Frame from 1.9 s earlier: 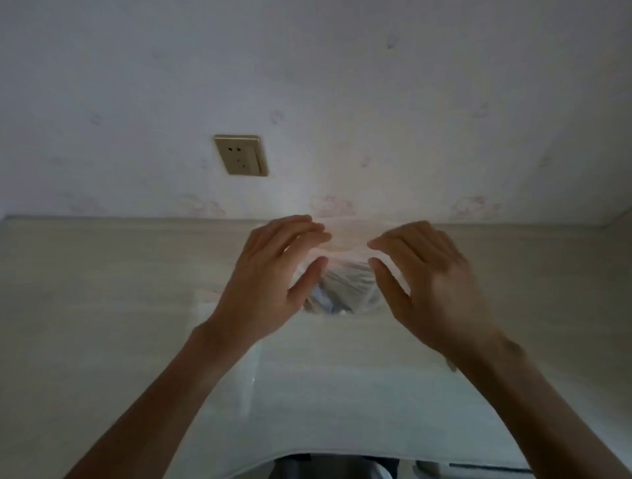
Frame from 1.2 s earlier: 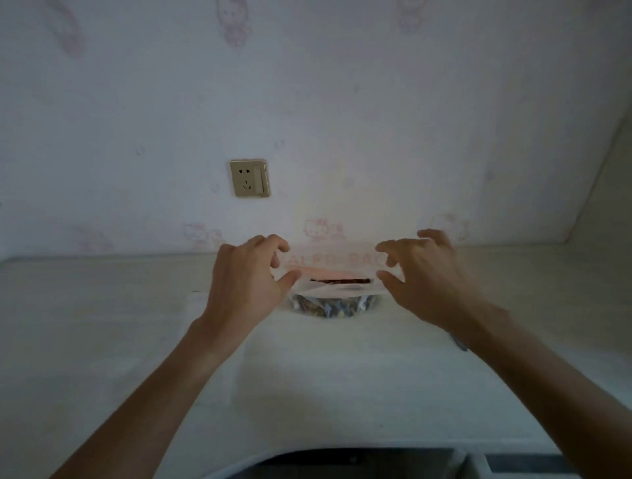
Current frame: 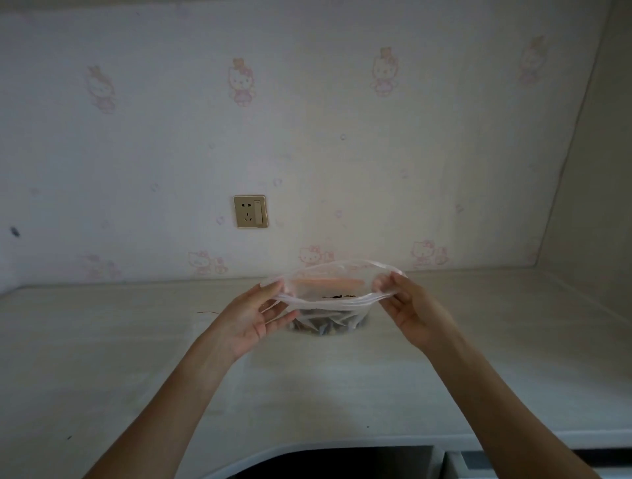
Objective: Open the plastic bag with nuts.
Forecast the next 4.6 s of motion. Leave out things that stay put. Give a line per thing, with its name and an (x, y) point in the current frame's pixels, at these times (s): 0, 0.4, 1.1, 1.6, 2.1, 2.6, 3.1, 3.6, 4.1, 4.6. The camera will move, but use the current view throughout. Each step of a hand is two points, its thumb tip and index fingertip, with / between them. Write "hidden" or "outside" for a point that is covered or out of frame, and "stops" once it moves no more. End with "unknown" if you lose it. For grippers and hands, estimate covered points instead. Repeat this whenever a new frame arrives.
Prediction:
large translucent zip bag of mixed nuts: (331, 298) (331, 307) (335, 318) (337, 319) (336, 317) (334, 319) (333, 318) (333, 321) (334, 318) (334, 328)
left hand: (285, 286)/(288, 290) (275, 284)/(280, 296) (291, 291)/(299, 301) (290, 293)/(301, 301) (279, 289)/(272, 321) (290, 315)/(291, 320) (280, 316)/(288, 314) (281, 321)/(256, 300) (307, 313)/(272, 280) (295, 304)/(304, 309)
right hand: (389, 275)/(382, 277) (386, 293)/(377, 291) (375, 295)/(364, 299) (378, 289)/(383, 306) (401, 279)/(405, 312) (374, 326)/(385, 327) (386, 325)/(386, 315) (387, 317)/(389, 302) (374, 299)/(379, 298) (381, 296)/(370, 310)

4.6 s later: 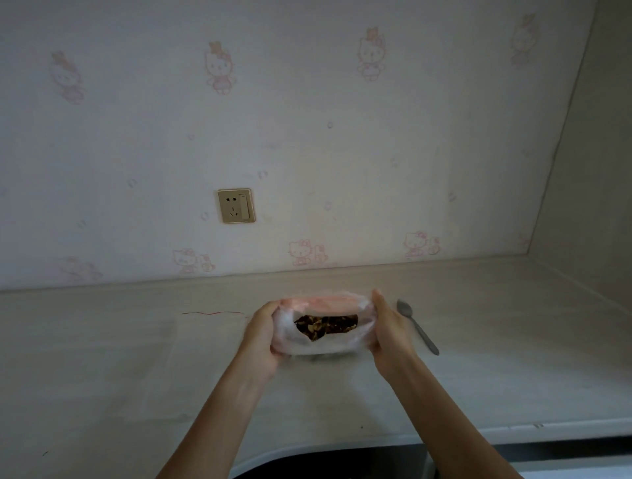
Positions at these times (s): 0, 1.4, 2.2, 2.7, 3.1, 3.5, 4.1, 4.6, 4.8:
left hand: (284, 302)/(294, 307) (279, 334)/(286, 320) (291, 308)/(276, 311) (287, 307)/(295, 310) (291, 311)/(303, 322) (286, 312)/(288, 298) (286, 347)/(292, 343) (289, 356)/(285, 357) (300, 333)/(300, 336)
right hand: (373, 291)/(362, 306) (371, 325)/(358, 324) (351, 312)/(371, 301) (360, 304)/(351, 317) (367, 303)/(361, 318) (361, 307)/(370, 295) (361, 344)/(352, 333) (365, 360)/(364, 354) (346, 335)/(350, 339)

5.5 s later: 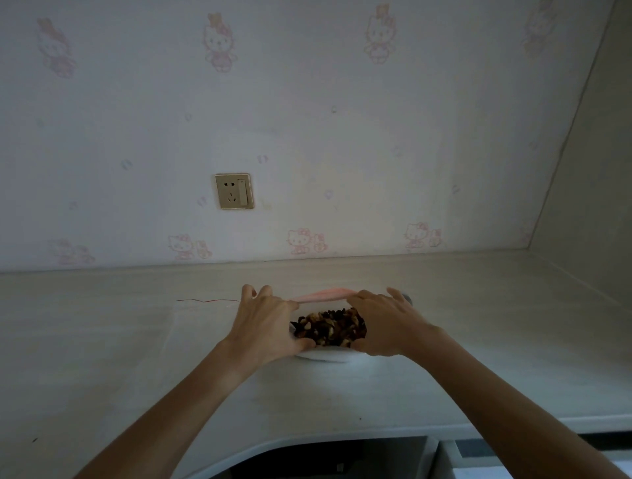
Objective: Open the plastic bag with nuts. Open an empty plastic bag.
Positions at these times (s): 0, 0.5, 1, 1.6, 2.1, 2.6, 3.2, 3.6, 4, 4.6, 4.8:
large translucent zip bag of mixed nuts: (328, 326) (323, 313) (317, 285) stops
small clear zip bag: (188, 341) (188, 341) (188, 341) (188, 341) (198, 349) (240, 321) (332, 321) (328, 332) (320, 310) (327, 299) (331, 296)
left hand: (318, 340)/(295, 312) (311, 330)/(292, 296) (305, 303)/(292, 273) (224, 318)/(225, 314) (195, 344)/(194, 345) (239, 312)/(241, 308) (294, 254)/(293, 269) (314, 284)/(300, 276) (290, 280)/(283, 283) (294, 288)/(296, 281) (298, 293)/(305, 290)
right hand: (349, 340)/(349, 299) (340, 331)/(345, 298) (332, 301)/(337, 278) (300, 357)/(298, 335) (296, 361)/(295, 347) (293, 308)/(285, 312) (352, 283)/(336, 280) (329, 288)/(332, 278) (350, 281)/(339, 282) (363, 288)/(363, 294) (358, 292)/(350, 290)

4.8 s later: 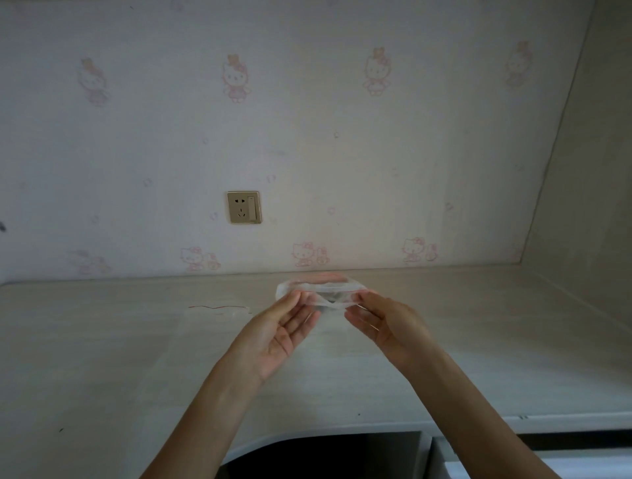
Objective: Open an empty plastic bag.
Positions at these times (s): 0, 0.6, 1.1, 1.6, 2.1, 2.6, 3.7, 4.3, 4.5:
small clear zip bag: (332, 297) (333, 314) (333, 307) (335, 307) (333, 314) (331, 319) (331, 305) (334, 322) (334, 330)
left hand: (302, 297)/(309, 295) (304, 311)/(314, 313) (322, 306)/(306, 315) (305, 309)/(298, 308) (306, 317)/(307, 310) (306, 315)/(314, 315) (302, 317)/(292, 322) (309, 321)/(314, 319) (313, 324)/(318, 322)
right hand: (357, 297)/(350, 296) (366, 310)/(344, 302) (347, 310)/(349, 313) (361, 314)/(374, 313) (359, 314)/(352, 314) (356, 313)/(344, 311) (358, 320)/(362, 319) (357, 321)/(347, 313) (355, 319)/(343, 314)

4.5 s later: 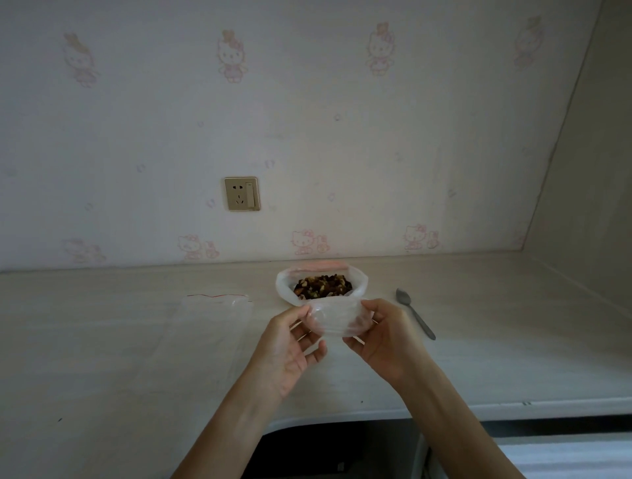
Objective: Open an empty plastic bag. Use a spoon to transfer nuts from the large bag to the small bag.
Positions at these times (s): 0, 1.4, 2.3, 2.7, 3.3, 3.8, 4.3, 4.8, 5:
small clear zip bag: (337, 318) (330, 304) (343, 323) (342, 321) (329, 334) (325, 340) (323, 340) (328, 338) (328, 338)
left hand: (315, 312)/(321, 310) (302, 317)/(296, 319) (305, 324)/(333, 327) (319, 331)/(334, 308) (310, 325)/(323, 326) (319, 359)/(315, 332) (318, 361)/(315, 342) (304, 313)/(298, 316) (290, 311)/(288, 311)
right hand: (358, 307)/(345, 302) (353, 315)/(357, 316) (346, 313)/(347, 324) (357, 323)/(364, 314) (348, 331)/(337, 334) (334, 353)/(340, 341) (330, 349)/(336, 338) (349, 309)/(353, 317) (400, 294)/(407, 302)

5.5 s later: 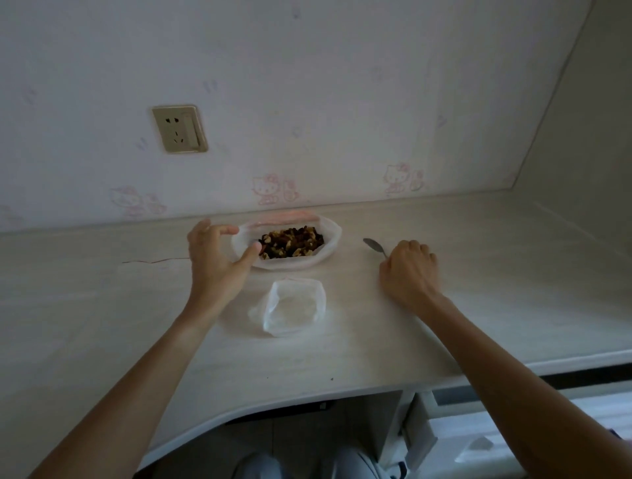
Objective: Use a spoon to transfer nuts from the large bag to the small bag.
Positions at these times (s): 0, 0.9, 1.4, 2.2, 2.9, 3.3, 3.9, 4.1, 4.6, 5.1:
small clear zip bag: (291, 306) (291, 306) (291, 306) (291, 306) (292, 305) (296, 294) (297, 298) stops
small metal spoon: (387, 258) (275, 215) (248, 210) (269, 205) (281, 227) (288, 256) (306, 222) (307, 218) (290, 215) (283, 222)
left hand: (257, 248)/(239, 233) (249, 239)/(243, 222) (249, 246)/(249, 223) (250, 241)/(248, 220) (290, 282)/(289, 282) (292, 273)/(294, 275) (291, 272)/(291, 271) (284, 254)/(283, 260) (258, 243)/(241, 229) (253, 240)/(241, 224)
right hand: (394, 258)/(400, 258) (330, 227)/(326, 232) (302, 229)/(301, 234) (311, 230)/(311, 234) (342, 241)/(337, 247) (339, 263)/(336, 270) (344, 237)/(342, 240) (341, 231)/(338, 234) (318, 235)/(317, 238) (329, 223)/(319, 240)

